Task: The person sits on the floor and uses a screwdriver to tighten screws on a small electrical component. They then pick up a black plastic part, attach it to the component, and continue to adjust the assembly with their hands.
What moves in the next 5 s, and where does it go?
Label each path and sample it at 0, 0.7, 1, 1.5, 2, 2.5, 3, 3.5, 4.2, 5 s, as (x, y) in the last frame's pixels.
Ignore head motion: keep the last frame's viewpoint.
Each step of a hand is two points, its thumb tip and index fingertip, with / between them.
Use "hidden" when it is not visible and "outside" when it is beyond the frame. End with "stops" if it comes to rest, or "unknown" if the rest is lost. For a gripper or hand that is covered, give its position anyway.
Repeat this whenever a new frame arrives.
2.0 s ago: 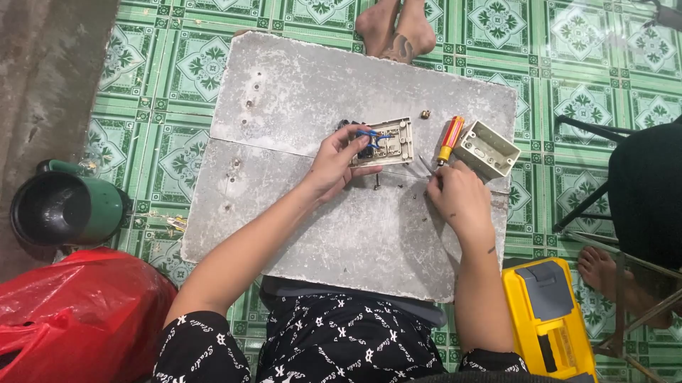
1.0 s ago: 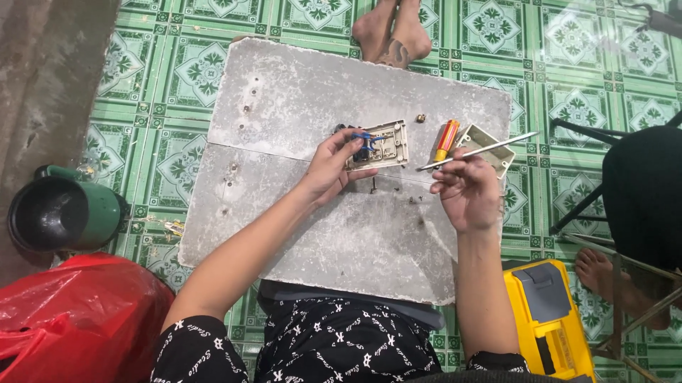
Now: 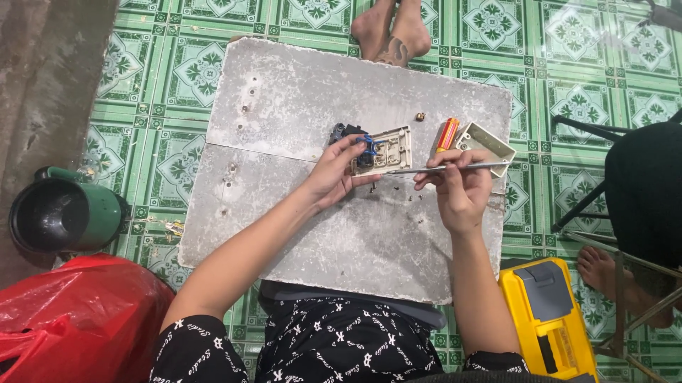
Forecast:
metal screwdriver shaft: (448, 168) (424, 167) (428, 170) (423, 170) (420, 168) (420, 166) (421, 167) (419, 167) (417, 172) (425, 165)
right hand: (452, 163)/(462, 165) (435, 161)/(444, 162) (439, 164)/(448, 159) (433, 165)/(441, 165) (429, 165)/(438, 165) (451, 163)/(436, 162) (469, 166)/(448, 157) (458, 164)/(440, 163) (439, 165)/(459, 147) (453, 159)/(472, 154)

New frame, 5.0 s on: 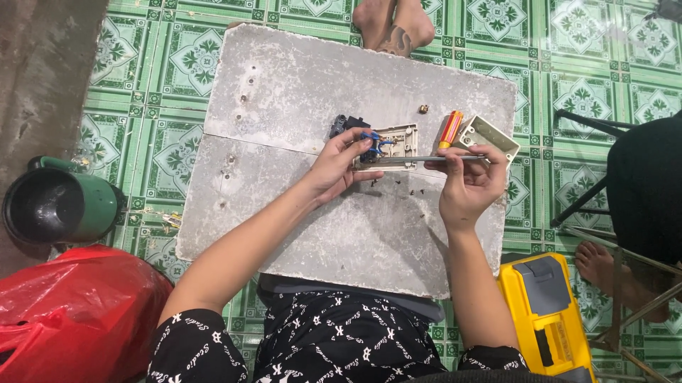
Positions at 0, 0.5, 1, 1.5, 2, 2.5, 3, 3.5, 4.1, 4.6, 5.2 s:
metal screwdriver shaft: (428, 159) (426, 158) (421, 156) (418, 156) stops
right hand: (458, 153)/(477, 148) (457, 151)/(474, 144) (454, 152)/(470, 133) (456, 152)/(471, 131) (457, 151)/(474, 127) (456, 153)/(468, 131) (461, 151)/(475, 126) (456, 149)/(471, 124) (450, 155)/(462, 135) (459, 153)/(472, 128) (458, 151)/(469, 128)

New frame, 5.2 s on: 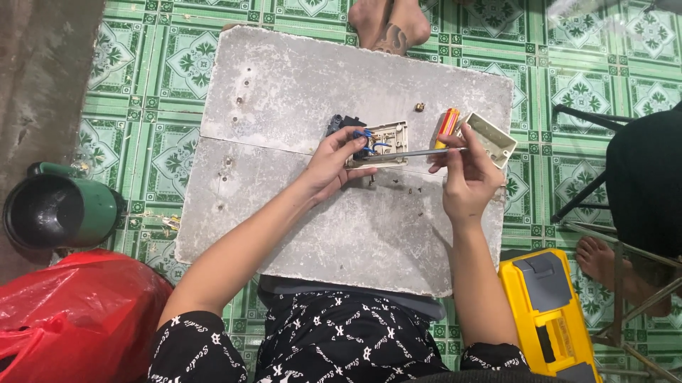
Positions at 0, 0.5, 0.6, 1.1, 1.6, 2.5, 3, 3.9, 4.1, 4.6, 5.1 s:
right hand: (454, 149)/(464, 126) (458, 151)/(466, 126) (455, 150)/(460, 129) (453, 151)/(461, 128) (458, 151)/(462, 129) (449, 154)/(455, 137) (449, 152)/(463, 127) (440, 156)/(448, 141) (460, 153)/(458, 128) (447, 156)/(442, 151) (445, 160)/(446, 146)

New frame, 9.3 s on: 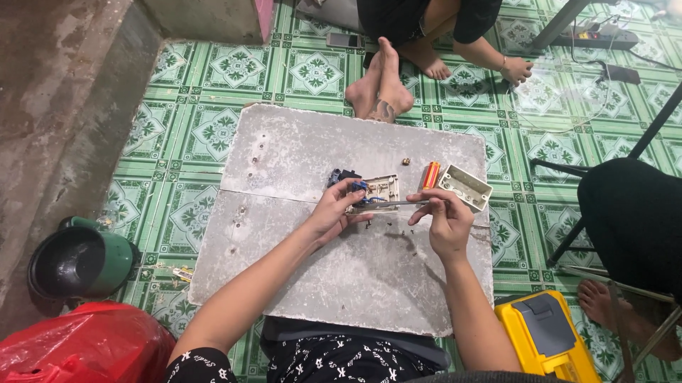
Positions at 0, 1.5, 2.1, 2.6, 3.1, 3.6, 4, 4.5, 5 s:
metal screwdriver shaft: (396, 203) (402, 204) (396, 202) (391, 211) (388, 217) (388, 216) (387, 216) stops
right hand: (439, 198)/(425, 193) (422, 200)/(420, 196) (412, 205)/(415, 202) (397, 216)/(396, 211) (393, 222)/(386, 219) (391, 225)/(389, 212) (390, 224)/(389, 222) (389, 223)/(387, 224) (387, 222)/(388, 232)

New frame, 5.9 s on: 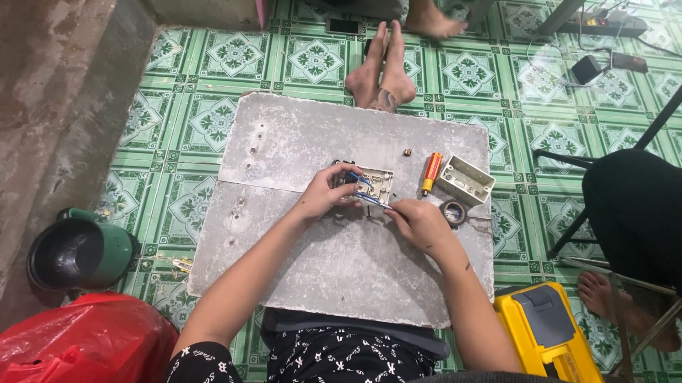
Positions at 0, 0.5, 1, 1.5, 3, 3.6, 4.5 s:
cream socket plate with blue wires: (364, 184) (365, 184) (363, 183) (361, 183) (332, 149) (314, 143) (314, 145)
metal screwdriver shaft: (389, 207) (389, 209) (387, 208) (386, 209) (403, 188) (394, 195) (379, 186)
left hand: (360, 189)/(361, 173) (360, 190)/(360, 173) (358, 187)/(358, 170) (358, 186)/(358, 171) (330, 162)/(324, 143) (318, 153)/(305, 132) (312, 157)/(310, 132)
right hand: (387, 213)/(387, 211) (389, 212)/(388, 214) (383, 214)/(383, 212) (385, 213)/(383, 217) (408, 194)/(402, 187) (395, 203)/(395, 194) (371, 207)/(371, 192)

